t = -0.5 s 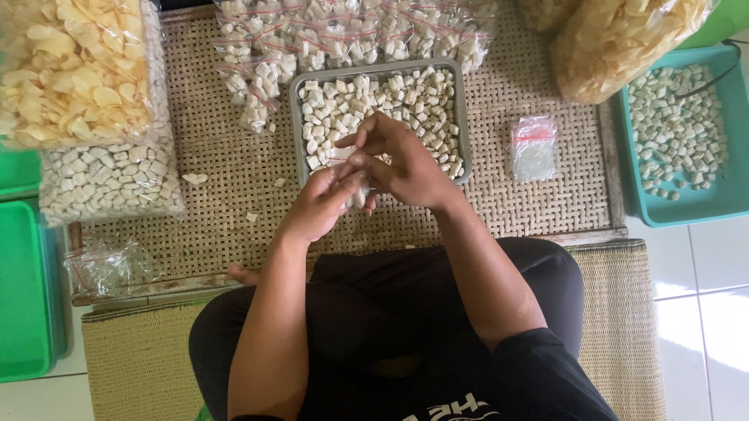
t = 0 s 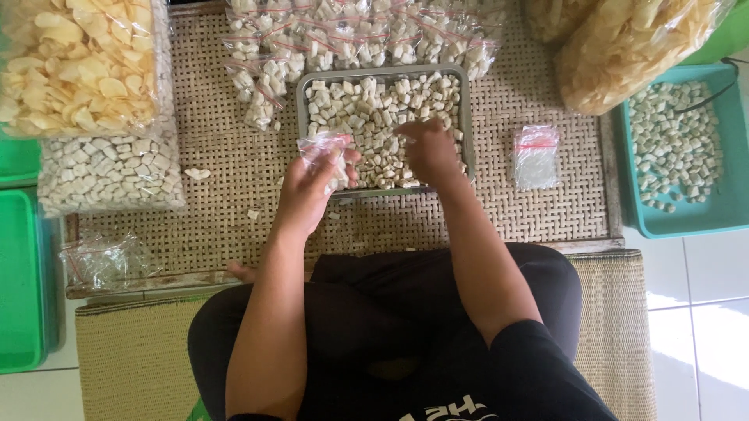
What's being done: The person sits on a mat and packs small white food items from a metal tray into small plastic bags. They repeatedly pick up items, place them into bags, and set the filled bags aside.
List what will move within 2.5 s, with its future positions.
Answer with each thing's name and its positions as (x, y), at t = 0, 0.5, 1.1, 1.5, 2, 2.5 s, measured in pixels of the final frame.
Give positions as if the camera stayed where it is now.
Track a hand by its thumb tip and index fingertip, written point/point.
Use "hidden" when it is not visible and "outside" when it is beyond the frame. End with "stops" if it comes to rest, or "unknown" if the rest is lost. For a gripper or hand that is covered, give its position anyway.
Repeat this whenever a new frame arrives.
small clear zip bag with white food pieces: (329, 161) (335, 169) (351, 182) (352, 183) (356, 184) (362, 184)
left hand: (336, 154)/(349, 147) (292, 144)/(358, 147) (328, 145)/(372, 178) (331, 145)/(370, 182) (355, 158)/(382, 179) (366, 174)/(375, 187)
right hand: (408, 143)/(395, 130) (407, 158)/(402, 158) (360, 161)/(362, 152) (358, 180)/(359, 169) (357, 175)/(360, 172) (397, 118)/(390, 131)

